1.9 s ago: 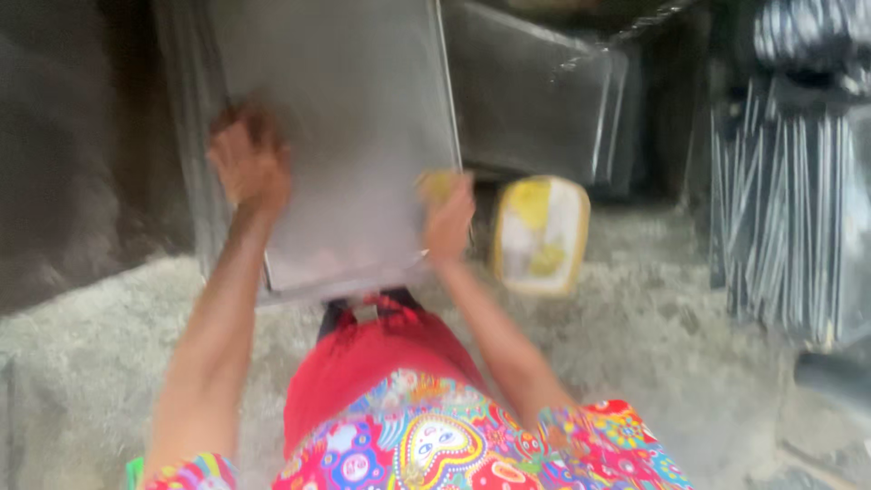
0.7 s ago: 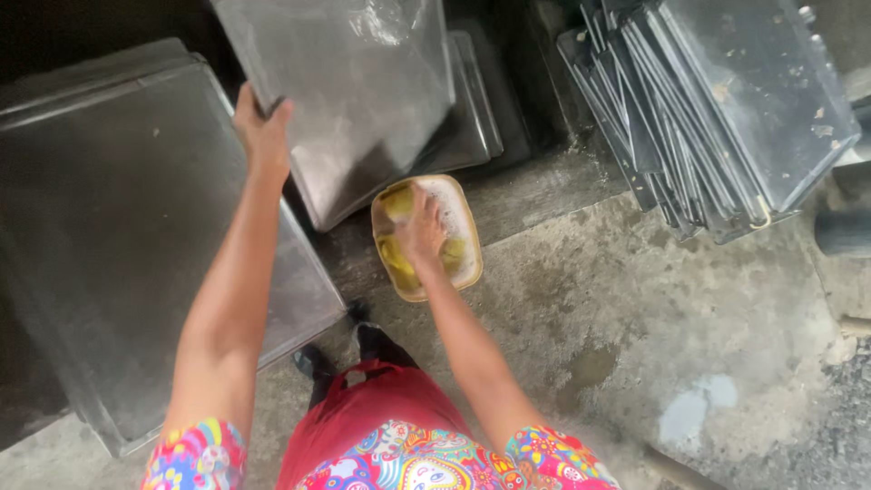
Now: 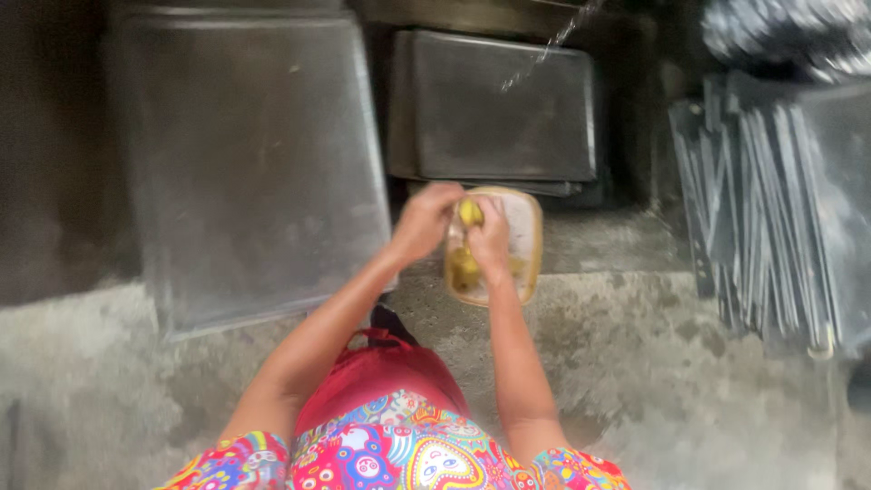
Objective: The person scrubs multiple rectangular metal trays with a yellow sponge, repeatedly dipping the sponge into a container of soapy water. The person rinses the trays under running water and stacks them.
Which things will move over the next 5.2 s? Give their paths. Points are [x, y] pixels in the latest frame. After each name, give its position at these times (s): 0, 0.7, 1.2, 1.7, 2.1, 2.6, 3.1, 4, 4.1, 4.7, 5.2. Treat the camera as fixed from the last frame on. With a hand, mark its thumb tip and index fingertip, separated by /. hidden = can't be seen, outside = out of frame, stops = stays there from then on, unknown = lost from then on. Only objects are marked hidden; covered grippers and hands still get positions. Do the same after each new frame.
rectangular metal tray: [256, 170] [256, 170] [256, 170] [276, 151] [285, 171] [192, 183] [282, 162] [286, 131] [298, 134] [309, 133] [289, 158]
yellow sponge: [471, 212] [330, 90] [238, 177] [302, 186] [402, 238] [250, 205] [338, 189] [205, 54] [222, 156] [345, 31] [390, 218]
left hand: [449, 208]/[466, 197] [200, 198]/[164, 183] [197, 198]/[171, 176] [206, 199]/[205, 184] [212, 207]/[202, 183] [235, 153]/[197, 98] [228, 234]/[207, 195] [221, 208]/[207, 198] [217, 202]/[208, 197] [211, 217]/[207, 189] [196, 213]/[172, 199]
right hand: [470, 220]/[467, 195] [338, 107]/[337, 80] [254, 181]/[234, 150] [318, 198]/[322, 163] [396, 251]/[402, 224] [274, 202]/[255, 164] [325, 186]/[326, 166] [219, 69]/[201, 62] [230, 153]/[217, 137] [336, 55]/[336, 36] [398, 229]/[390, 203]

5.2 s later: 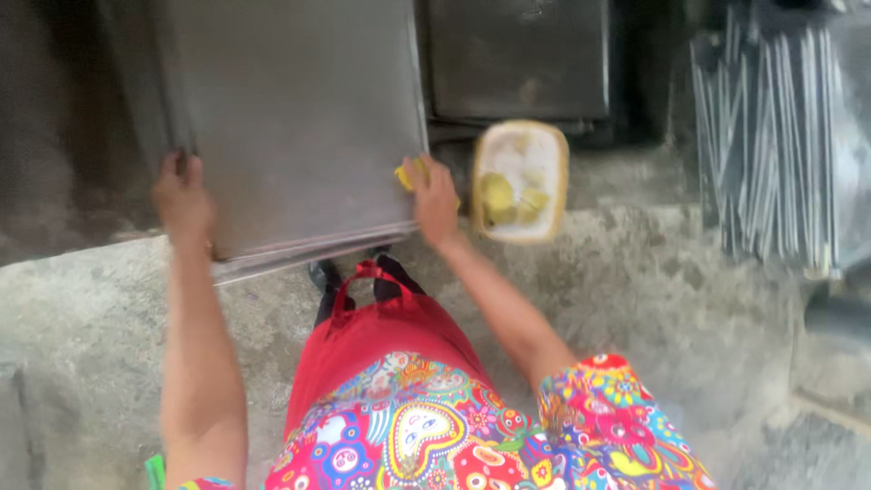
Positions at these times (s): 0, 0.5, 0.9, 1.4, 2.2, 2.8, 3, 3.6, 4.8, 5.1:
rectangular metal tray: [299, 109] [329, 103] [477, 54] [465, 39] stops
yellow sponge: [531, 204] [531, 204] [531, 204] [531, 204] [501, 188] [508, 186] [512, 185] [505, 172] outside outside
yellow sponge: [407, 176] [460, 157] [449, 162] [449, 162] [434, 144] [454, 151] [462, 154] [484, 162] stops
left hand: [200, 171]/[171, 155] [272, 141]/[271, 119] [440, 78]/[473, 67] [446, 119]/[455, 108] [452, 205]/[451, 172] [451, 201]/[451, 172] [447, 206]/[460, 175] [468, 203]/[488, 170] [193, 120]/[154, 90] [195, 123]/[157, 94]
right hand: [415, 187]/[407, 159] [486, 170]/[492, 146] [458, 240]/[460, 231] [516, 247]/[517, 242] [478, 225]/[478, 174] [480, 198]/[477, 179] [495, 190]/[489, 172] [499, 169]/[502, 153] [280, 45]/[275, 17] outside

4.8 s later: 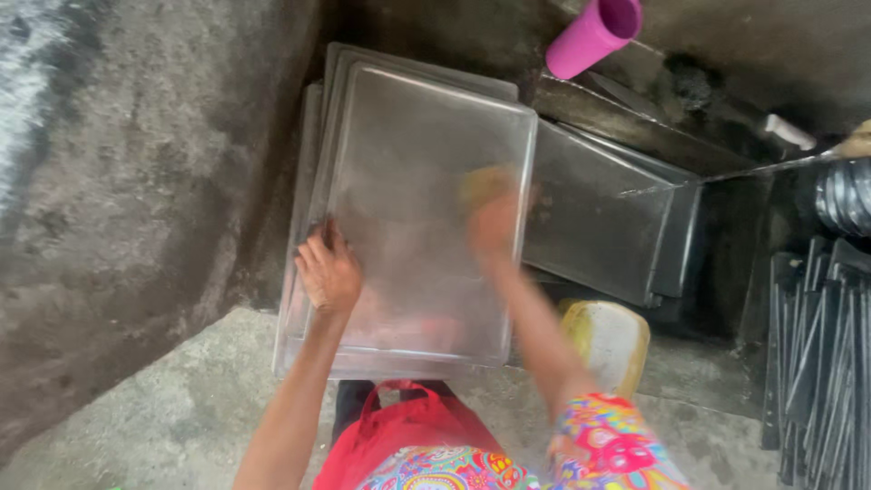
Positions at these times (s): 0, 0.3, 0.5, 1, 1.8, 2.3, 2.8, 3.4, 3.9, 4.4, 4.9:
rectangular metal tray: [425, 211] [425, 211] [425, 211] [436, 244] [456, 270] [430, 367] [455, 258] [453, 222] [458, 235] [438, 231] [505, 331]
yellow sponge: [483, 186] [340, 93] [409, 201] [499, 280] [565, 378] [427, 320] [463, 214] [388, 106] [521, 242] [402, 333] [583, 365]
left hand: [348, 247]/[331, 220] [349, 251]/[332, 224] [326, 245]/[311, 218] [333, 251]/[337, 227] [381, 290]/[349, 264] [400, 380]/[421, 311] [348, 299]/[336, 274] [353, 270]/[344, 251] [344, 281]/[349, 257] [324, 276]/[306, 263] [438, 358]/[458, 325]
right hand: [430, 195]/[435, 174] [343, 108]/[345, 73] [394, 215]/[407, 178] [483, 296]/[502, 279] [571, 357]/[566, 326] [444, 309]/[435, 297] [462, 243]/[464, 227] [396, 128]/[386, 114] [520, 244]/[536, 219] [401, 349]/[398, 323] [587, 392]/[593, 377]

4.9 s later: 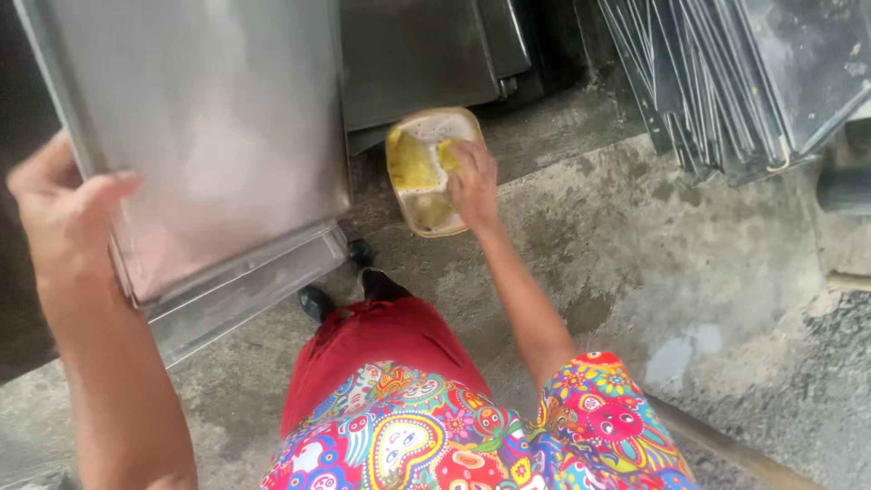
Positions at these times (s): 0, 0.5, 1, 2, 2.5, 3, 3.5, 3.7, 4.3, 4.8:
rectangular metal tray: [204, 122] [436, 76] [453, 17] stops
rectangular metal tray: [238, 279] [238, 279] [238, 279] [238, 279] [238, 279] [238, 279] [185, 112] [183, 124] [54, 108] [208, 99]
yellow sponge: [450, 155] [455, 161] [470, 175] [512, 151] stops
yellow sponge: [412, 163] [412, 163] [443, 181] [186, 88] outside [176, 177] [208, 237] [323, 206] [146, 218] [406, 143]
left hand: [135, 179]/[127, 135] [377, 88]/[406, 75] [410, 162]/[426, 143] [182, 190]/[153, 170] [182, 179]/[141, 160] [165, 192]/[146, 175] [179, 196]/[166, 195] [172, 195]/[164, 196] [156, 194]/[175, 187] [187, 164]/[166, 159]
right hand: [454, 174]/[450, 156] [426, 204]/[426, 171] [483, 181]/[473, 149] [236, 129]/[217, 102] [126, 19]/outside [216, 194]/[192, 169] [237, 259]/[208, 246] [333, 214]/[321, 184] [169, 236]/[149, 189] [382, 150]/[396, 118]

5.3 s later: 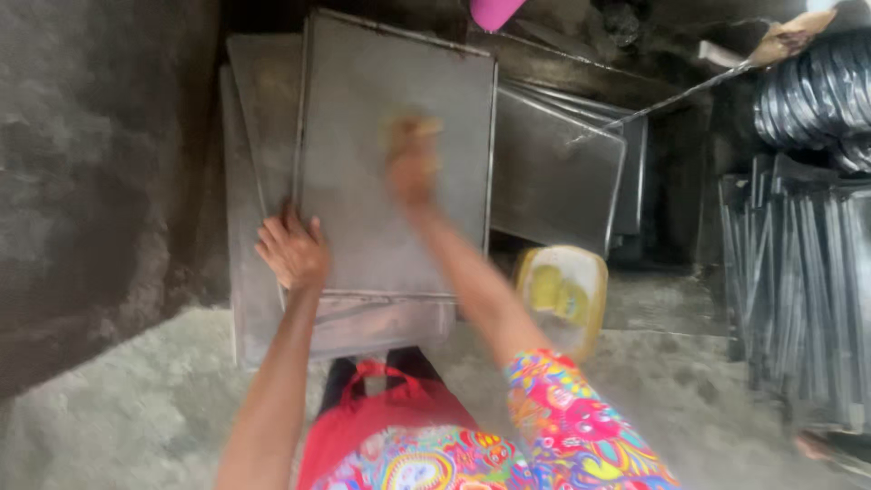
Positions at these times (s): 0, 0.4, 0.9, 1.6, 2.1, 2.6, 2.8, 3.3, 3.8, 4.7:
rectangular metal tray: [396, 157] [388, 140] [386, 170] [398, 181] [398, 182] [402, 217] [405, 210] [384, 212] [366, 202] [348, 193]
yellow sponge: [411, 139] [394, 42] [382, 165] [326, 54] [319, 233] [336, 257] [465, 242] [449, 306] [408, 280] [494, 305]
left hand: [312, 223]/[284, 207] [313, 199]/[274, 180] [312, 194]/[283, 178] [334, 200]/[289, 175] [296, 197]/[288, 180] [302, 217]/[302, 205] [299, 215]/[297, 204] [271, 205]/[267, 187] [274, 210]/[275, 189] [344, 299]/[324, 279]
right hand: [379, 177]/[386, 153] [357, 67]/[357, 43] [370, 181]/[365, 166] [332, 61]/[330, 30] [315, 264]/[304, 245] [361, 253]/[359, 230] [365, 282]/[365, 258] [443, 327]/[441, 303] [406, 284]/[419, 258] [502, 276]/[522, 254]

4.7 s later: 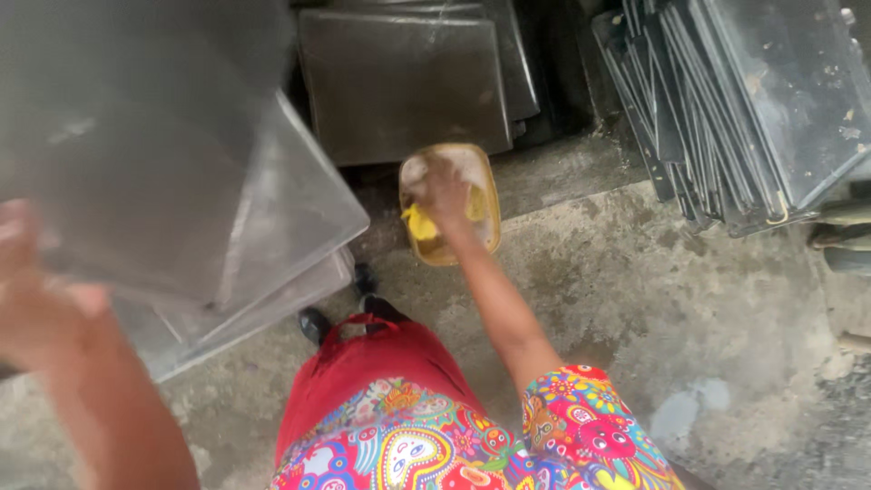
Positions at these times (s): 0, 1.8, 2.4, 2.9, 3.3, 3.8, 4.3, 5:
rectangular metal tray: [136, 136] [464, 46] stops
rectangular metal tray: [279, 211] [279, 211] [279, 211] [212, 149] [215, 170] [4, 230] [173, 156] [133, 75]
yellow sponge: [422, 222] [268, 3] [234, 137] [220, 209] [381, 163] [206, 215] [341, 138] [210, 147]
left hand: [111, 220]/[51, 199] [206, 210]/[164, 203] [207, 212]/[161, 196] [200, 209]/[191, 195] [192, 220]/[174, 194] [140, 168]/[107, 113] [210, 238]/[183, 208] [184, 175]/[158, 163]
right hand: [418, 191]/[429, 161] [278, 30]/outside [231, 189]/[209, 153] [243, 215]/[233, 189] [397, 186]/[395, 160] [221, 200]/[212, 183] [284, 165]/[272, 150] [208, 125]/[196, 110]

